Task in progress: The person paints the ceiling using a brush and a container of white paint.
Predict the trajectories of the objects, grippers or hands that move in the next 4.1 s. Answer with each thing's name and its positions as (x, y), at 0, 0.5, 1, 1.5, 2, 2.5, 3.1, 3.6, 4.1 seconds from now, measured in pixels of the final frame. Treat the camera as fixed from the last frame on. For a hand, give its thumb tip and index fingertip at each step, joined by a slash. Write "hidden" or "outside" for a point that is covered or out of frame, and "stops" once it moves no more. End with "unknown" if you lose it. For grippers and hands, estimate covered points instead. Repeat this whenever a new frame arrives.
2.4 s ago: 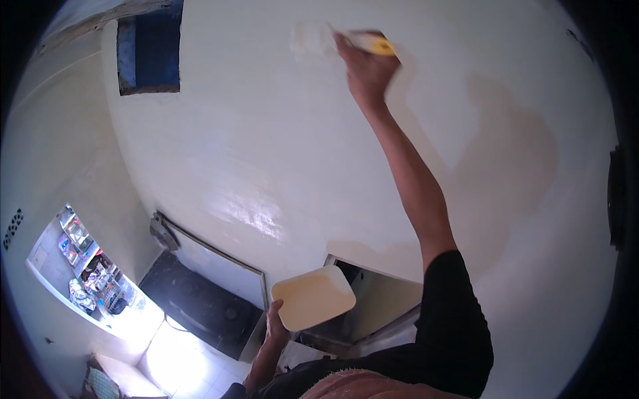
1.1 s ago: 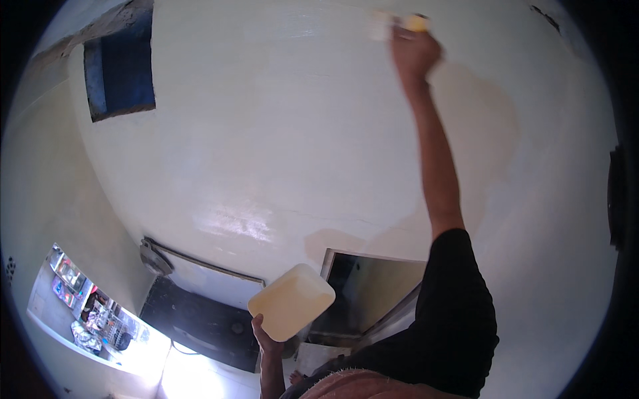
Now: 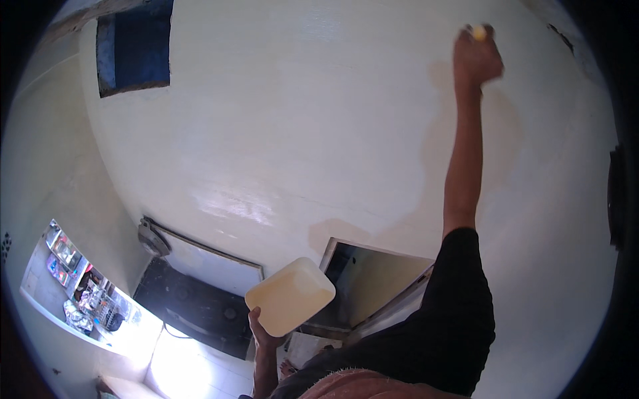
paintbrush with yellow handle: (477, 33) (257, 3) (430, 45) (322, 28) (440, 58) (343, 19) (441, 218) (381, 261) (404, 260)
cream plastic paint container: (290, 296) (274, 294) (282, 298) (276, 296) (295, 293) (298, 294) (339, 281) (362, 281) (359, 283)
left hand: (255, 308)/(271, 298) (242, 310)/(255, 298) (245, 308)/(260, 299) (252, 308)/(260, 303) (258, 299)/(273, 291) (266, 301)/(279, 292) (307, 278)/(319, 272) (327, 272)/(344, 274) (326, 275)/(340, 279)
right hand: (464, 23)/(476, 29) (258, 9)/outside (429, 43)/(435, 38) (312, 32)/(324, 24) (434, 58)/(439, 54) (336, 30)/(347, 24) (434, 218)/(440, 217) (379, 264)/(385, 257) (401, 268)/(408, 257)

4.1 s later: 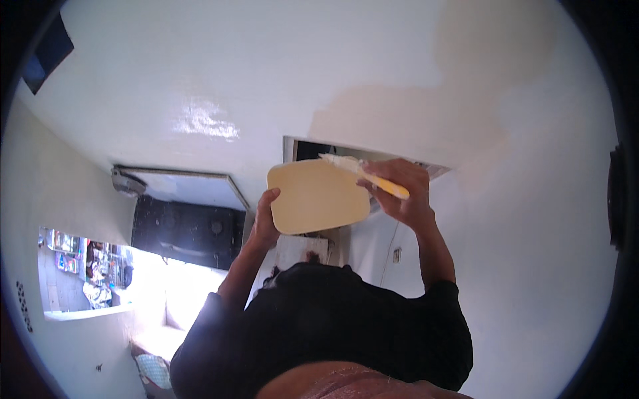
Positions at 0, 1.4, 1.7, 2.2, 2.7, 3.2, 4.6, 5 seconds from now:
paintbrush with yellow handle: (364, 175) (373, 217) (395, 180) (365, 210) hidden hidden hidden (572, 64)
cream plastic paint container: (318, 196) (325, 194) (327, 197) (326, 189) (324, 190) (307, 191) (276, 201) (275, 201)
left hand: (274, 190)/(295, 190) (283, 184)/(304, 183) (284, 187)/(307, 186) (285, 184)/(304, 181) (281, 185)/(301, 180) (261, 188)/(280, 180) (232, 207)/(254, 194) (230, 203)/(251, 197)
right hand: (361, 185)/(369, 171) (374, 226)/(380, 214) (388, 183)/(396, 180) (368, 221)/(371, 209) unknown

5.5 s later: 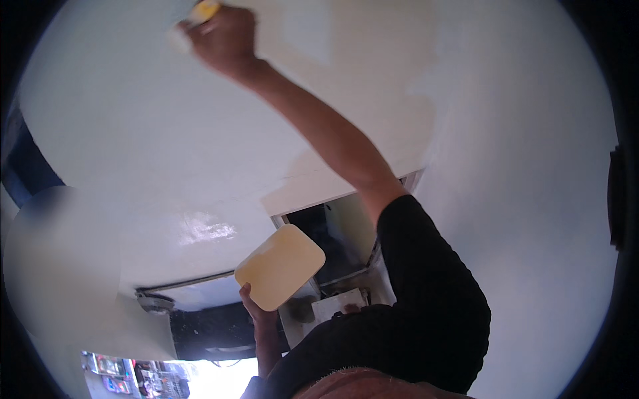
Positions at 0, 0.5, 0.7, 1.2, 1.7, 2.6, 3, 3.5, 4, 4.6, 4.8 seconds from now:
paintbrush with yellow handle: (195, 20) outside (213, 11) outside (342, 190) (360, 211) (364, 207) (368, 219) (364, 212) (369, 215) (368, 231)
cream plastic paint container: (280, 267) (300, 263) (289, 269) (296, 260) (304, 257) (337, 231) (342, 234) (342, 228) (352, 230) (342, 238) (339, 227)
left hand: (245, 284)/(257, 270) (270, 283)/(281, 275) (263, 288)/(273, 279) (270, 282)/(280, 274) (269, 267)/(283, 257) (302, 236)/(317, 229) (303, 240)/(317, 235) (307, 231)/(323, 226) (317, 229)/(332, 222) (307, 238)/(323, 233) (307, 232)/(322, 225)
right hand: (185, 29)/(199, 25) outside (197, 14)/(213, 7) outside (338, 195)/(342, 188) (357, 217)/(364, 207) (364, 216)/(365, 204) (373, 226)/(372, 215) (368, 220)/(366, 207) (369, 223)/(371, 212) (374, 238)/(371, 227)

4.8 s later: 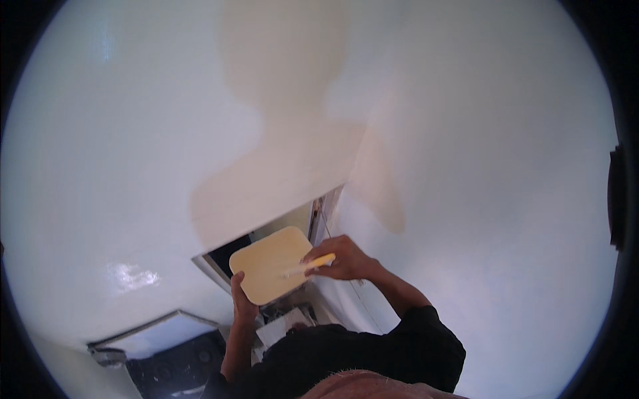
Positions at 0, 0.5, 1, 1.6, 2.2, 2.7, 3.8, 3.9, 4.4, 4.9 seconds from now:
paintbrush with yellow handle: (306, 266) (320, 238) (334, 228) (371, 177) (393, 104) (328, 105) (380, 120) (375, 115) (302, 127) (358, 103)
cream plastic paint container: (272, 264) (277, 267) (284, 270) (278, 264) (248, 265) (242, 263) (243, 268) stops
left hand: (239, 273)/(254, 263) (240, 273)/(254, 263) (247, 276)/(263, 269) (241, 269)/(254, 261) (212, 273)/(223, 263) (207, 273)/(219, 265) (207, 279)/(217, 267) (207, 279)/(217, 268) (210, 289)/(218, 278) (212, 288)/(221, 276)
right hand: (313, 273)/(308, 262) (317, 242)/(325, 234) (330, 229)/(335, 221) (365, 178)/(369, 175) (390, 99)/(395, 105) (327, 105)/(331, 105) (375, 116)/(379, 119) (372, 113)/(376, 115) (298, 131)/(303, 128) (350, 97)/(356, 101)

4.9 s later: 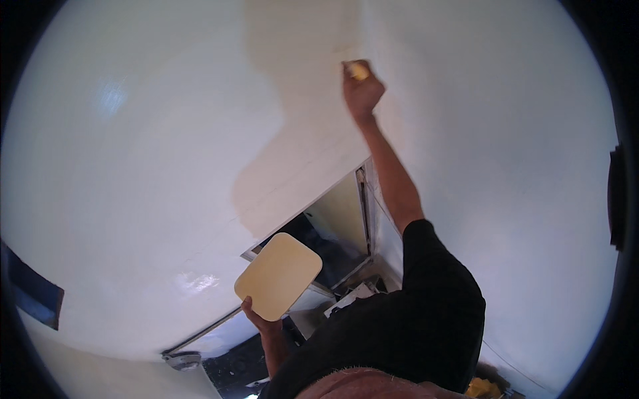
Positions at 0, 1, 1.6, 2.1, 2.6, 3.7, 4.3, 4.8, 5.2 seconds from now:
paintbrush with yellow handle: (354, 68) (266, 61) (384, 4) (232, 43) (325, 11) (274, 110) (276, 247) (277, 236) (306, 255)
left hand: (246, 298)/(257, 283) (244, 299)/(253, 282) (245, 301)/(255, 283) (243, 305)/(251, 290) (245, 304)/(255, 291) (249, 302)/(258, 289) (255, 293)/(267, 278) (256, 290)/(271, 277) (257, 287)/(269, 275)
right hand: (343, 64)/(352, 67) (254, 67)/(265, 62) (374, 0)/(382, 3) (229, 41)/(240, 40) (310, 11)/(322, 9) (266, 112)/(273, 106) (275, 253)/(275, 243) (283, 243)/(271, 235) (313, 260)/(301, 254)

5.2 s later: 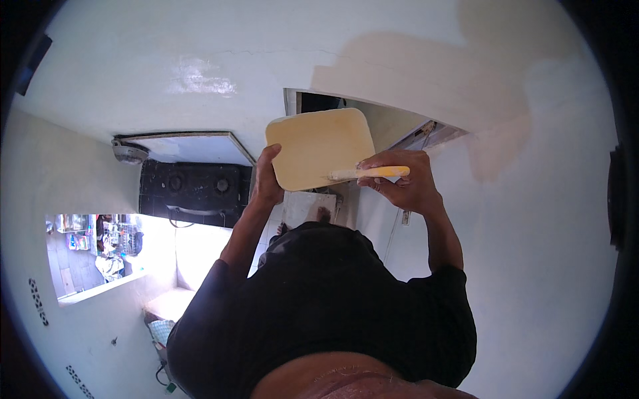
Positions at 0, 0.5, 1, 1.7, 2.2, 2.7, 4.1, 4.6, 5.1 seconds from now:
paintbrush with yellow handle: (366, 174) (397, 133) (405, 135) (393, 154) (478, 139) (536, 132) (521, 106) (507, 87) (564, 137)
cream plastic paint container: (319, 149) (327, 154) (331, 156) (327, 154) (317, 141) (295, 134) (294, 137) (295, 140) (299, 146)
left hand: (277, 145)/(296, 142) (282, 151)/(302, 146) (289, 154)/(304, 147) (282, 152)/(302, 151) (274, 139)/(290, 135) (249, 134)/(267, 126) (248, 142)/(262, 132) (256, 144)/(271, 138) (258, 152)/(273, 148)
right hand: (366, 183)/(366, 170) (388, 131)/(399, 130) (404, 136)/(412, 129) (392, 162)/(399, 150) (485, 141)/(484, 141) (533, 127)/(537, 130) (519, 104)/(522, 105) (503, 75)/(507, 77) (562, 128)/(564, 131)

